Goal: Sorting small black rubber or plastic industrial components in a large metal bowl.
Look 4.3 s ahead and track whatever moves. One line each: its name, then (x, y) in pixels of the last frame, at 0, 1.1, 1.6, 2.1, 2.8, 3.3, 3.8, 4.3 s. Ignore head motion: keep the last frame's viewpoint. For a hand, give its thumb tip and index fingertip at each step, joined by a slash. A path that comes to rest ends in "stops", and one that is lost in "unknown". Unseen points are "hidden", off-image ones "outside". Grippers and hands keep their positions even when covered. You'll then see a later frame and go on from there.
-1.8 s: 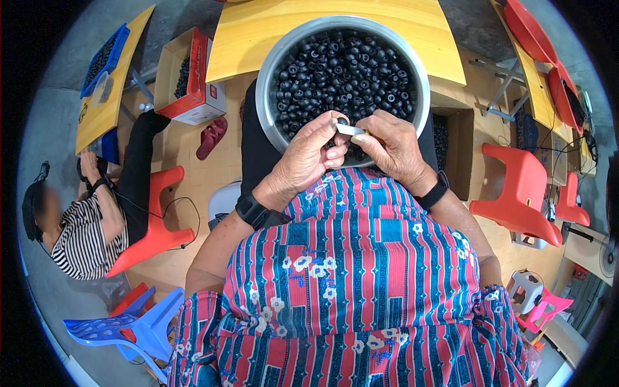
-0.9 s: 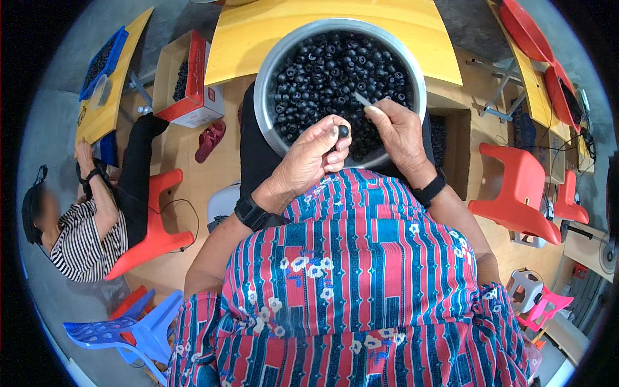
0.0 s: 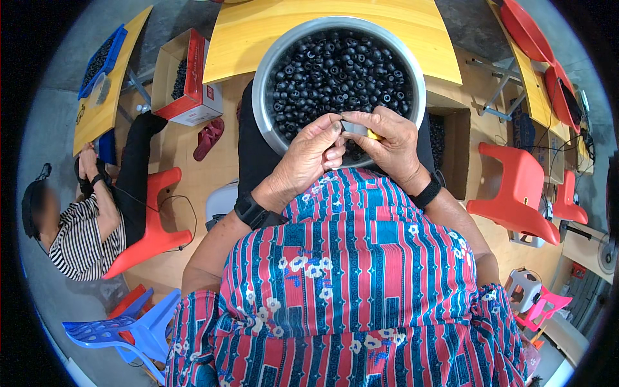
small yellow-handled knife: (365, 133) (353, 131) (353, 131) (369, 118) (361, 135) (369, 139) (377, 130) (384, 123)
small black rubber cap: (341, 127) (337, 123) (337, 123) (338, 124) (342, 123) (331, 113) hidden hidden
left hand: (337, 122)/(347, 124) (328, 121)/(341, 123) (328, 120)/(342, 124) (327, 121)/(340, 124) (336, 125)/(346, 122) (320, 104)/(333, 110) (350, 77)/(339, 66) (348, 87)/(351, 93)
right hand: (352, 136)/(347, 115) (348, 141)/(356, 129) (348, 141)/(356, 128) (353, 123)/(356, 109) (354, 135)/(350, 120) (362, 140)/(358, 129) (363, 127)/(367, 121) (365, 123)/(370, 111)

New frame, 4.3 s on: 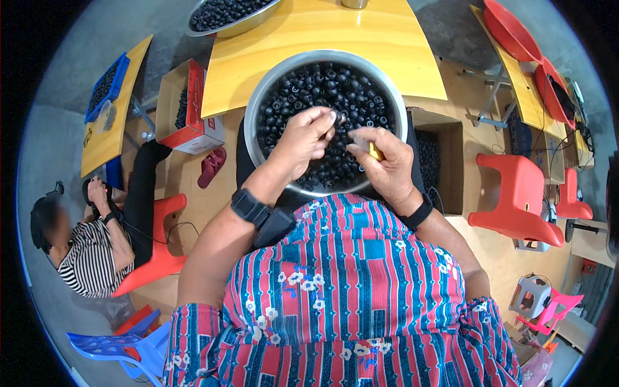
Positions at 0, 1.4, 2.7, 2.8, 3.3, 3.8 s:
small yellow-handled knife: (368, 148) (352, 152) (341, 160) (341, 159) (341, 159) (344, 138)
small black rubber cap: (338, 118) (336, 155) (327, 152) stops
left hand: (333, 116)/(337, 121) (324, 152)/(336, 156) (317, 150)/(329, 152) stops
right hand: (350, 150)/(353, 138) (336, 163)/(333, 147) (338, 169)/(343, 158) (337, 168)/(342, 158) (337, 167)/(342, 159) (345, 149)/(346, 145)

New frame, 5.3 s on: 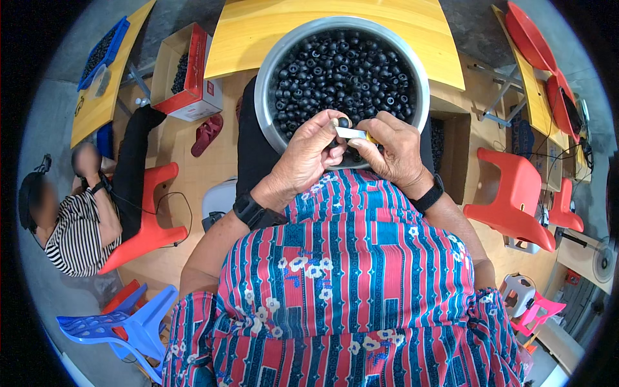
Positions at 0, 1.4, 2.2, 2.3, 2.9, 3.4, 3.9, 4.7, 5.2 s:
small yellow-handled knife: (359, 134) (360, 134) (365, 110) (374, 119) (365, 138) (380, 129) (381, 126) (373, 128) (371, 129)
small black rubber cap: (343, 123) (345, 125) (344, 128) (346, 127) (345, 127) (323, 123) hidden hidden hidden
left hand: (334, 117)/(347, 123) (335, 122)/(348, 125) (338, 124)/(349, 131) (337, 122)/(350, 127) (339, 128)/(348, 127) (319, 103)/(331, 111) (352, 91)/(350, 72) (334, 124)/(346, 120) (337, 125)/(352, 127)
right hand: (350, 144)/(361, 131) (352, 143)/(363, 131) (360, 122)/(366, 118) (356, 127)/(359, 112) (356, 136)/(354, 124) (358, 133)/(372, 129) (362, 129)/(373, 125) (352, 138)/(354, 118) (355, 136)/(352, 118)

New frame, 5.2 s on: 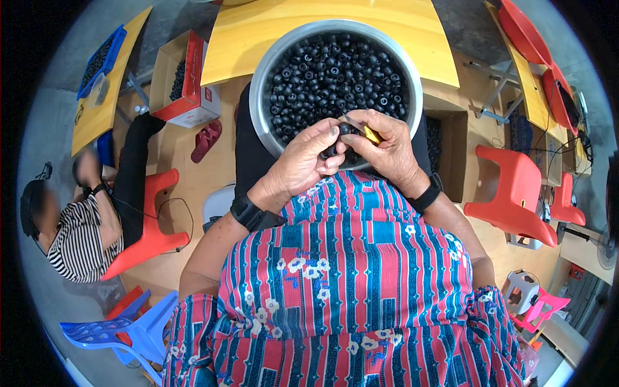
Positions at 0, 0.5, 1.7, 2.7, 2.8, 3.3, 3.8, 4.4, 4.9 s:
small yellow-handled knife: (365, 131) (348, 139) (356, 109) (343, 143) (343, 143) (350, 134) (350, 134) (344, 118) (344, 122)
small black rubber cap: (344, 130) (334, 127) (332, 130) (329, 128) (328, 128) (333, 124) (334, 124) (334, 129) (466, 135)
left hand: (331, 128)/(346, 129) (325, 124)/(337, 128) (324, 125)/(335, 129) (326, 125)/(337, 125) (323, 122)/(336, 123) (324, 123)/(336, 126) (323, 123)/(336, 124) (326, 125)/(336, 130) (481, 120)/(469, 117)
right hand: (349, 138)/(346, 120) (348, 146)/(353, 137) (357, 118)/(362, 124) (351, 144)/(334, 123) (353, 145)/(334, 123) (346, 142)/(350, 130) (346, 143)/(352, 130) (346, 124)/(356, 127) (345, 129)/(343, 107)

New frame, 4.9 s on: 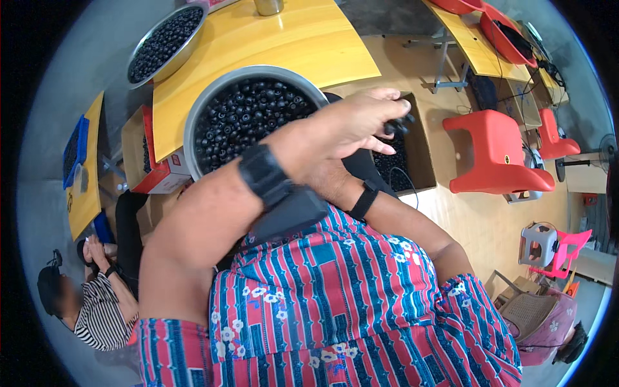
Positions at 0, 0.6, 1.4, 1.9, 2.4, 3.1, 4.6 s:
small yellow-handled knife: (283, 155) (286, 158) (288, 154) (294, 136) (294, 137) (293, 142) (296, 161)
left hand: (407, 103)/(402, 103) (252, 131)/(255, 110) (273, 160)/(274, 132) (269, 172)/(266, 150) (277, 174)/(280, 160) (270, 163)/(267, 154) (277, 169)/(278, 154)
right hand: (284, 162)/(276, 142) (287, 162)/(300, 161) (288, 161)/(298, 153) (296, 144)/(303, 144) (297, 144)/(304, 144) (294, 149)/(300, 145) (285, 176)/(278, 161)

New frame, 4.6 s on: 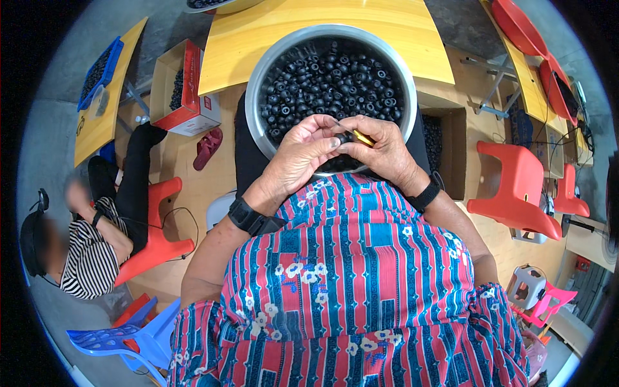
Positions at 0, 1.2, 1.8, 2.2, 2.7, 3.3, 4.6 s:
small yellow-handled knife: (356, 135) (346, 137) (346, 137) (346, 138) (352, 121) (353, 141) (347, 134)
right hand: (341, 148)/(338, 130) (346, 146)/(352, 137) (347, 146)/(352, 138) (346, 146)/(351, 139) (354, 130)/(356, 126) (347, 144)/(337, 128) (349, 138)/(354, 134)

